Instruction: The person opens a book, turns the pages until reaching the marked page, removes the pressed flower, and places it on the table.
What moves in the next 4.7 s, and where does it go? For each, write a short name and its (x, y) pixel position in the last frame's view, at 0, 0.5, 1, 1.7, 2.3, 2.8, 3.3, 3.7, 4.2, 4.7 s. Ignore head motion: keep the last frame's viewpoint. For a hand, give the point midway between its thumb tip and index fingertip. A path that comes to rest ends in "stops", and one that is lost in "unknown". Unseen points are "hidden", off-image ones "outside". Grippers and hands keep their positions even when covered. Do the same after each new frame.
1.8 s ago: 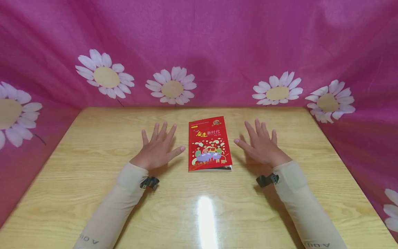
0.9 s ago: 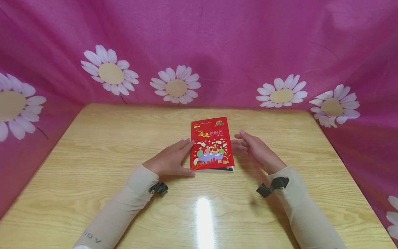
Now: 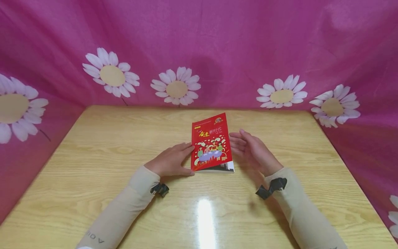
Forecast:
red paperback book: (212, 145) (211, 144) (208, 146) (196, 145) stops
left hand: (197, 159) (196, 157) (179, 147) (161, 125) (183, 148) (183, 150) (182, 152) unknown
right hand: (234, 131) (229, 133) (214, 131) (186, 144) (181, 149) (189, 145) (208, 138) (221, 141) (223, 151) (221, 153)

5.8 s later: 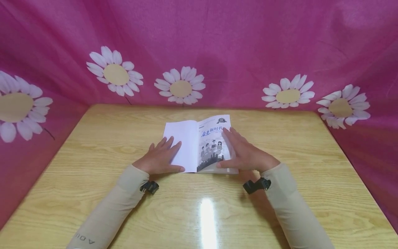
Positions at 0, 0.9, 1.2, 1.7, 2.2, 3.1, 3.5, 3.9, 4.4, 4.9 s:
right hand: (222, 145) (206, 154) (203, 156) (198, 157) (193, 163) (191, 168) (191, 168) unknown

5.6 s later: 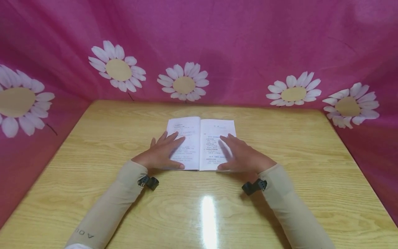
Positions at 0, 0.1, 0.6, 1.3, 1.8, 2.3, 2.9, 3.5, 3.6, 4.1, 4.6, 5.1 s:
right hand: (221, 150) (222, 150) (225, 153) (224, 153) (219, 148) (215, 150) (216, 140) (222, 131) (223, 129) (228, 127) (219, 137) (206, 148)

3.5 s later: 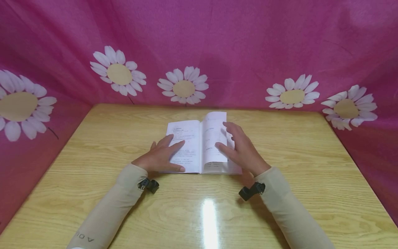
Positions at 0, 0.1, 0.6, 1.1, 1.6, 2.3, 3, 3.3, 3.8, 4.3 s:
right hand: (221, 133) (222, 132) (227, 130) (219, 139) (206, 151) (197, 158) (195, 166) stops

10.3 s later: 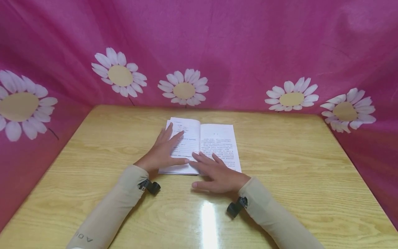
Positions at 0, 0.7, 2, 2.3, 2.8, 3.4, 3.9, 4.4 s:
left hand: (190, 144) (191, 153) unknown
right hand: (193, 170) (194, 170) (222, 157) (221, 156) (216, 152) (214, 150) (216, 138) (206, 148)

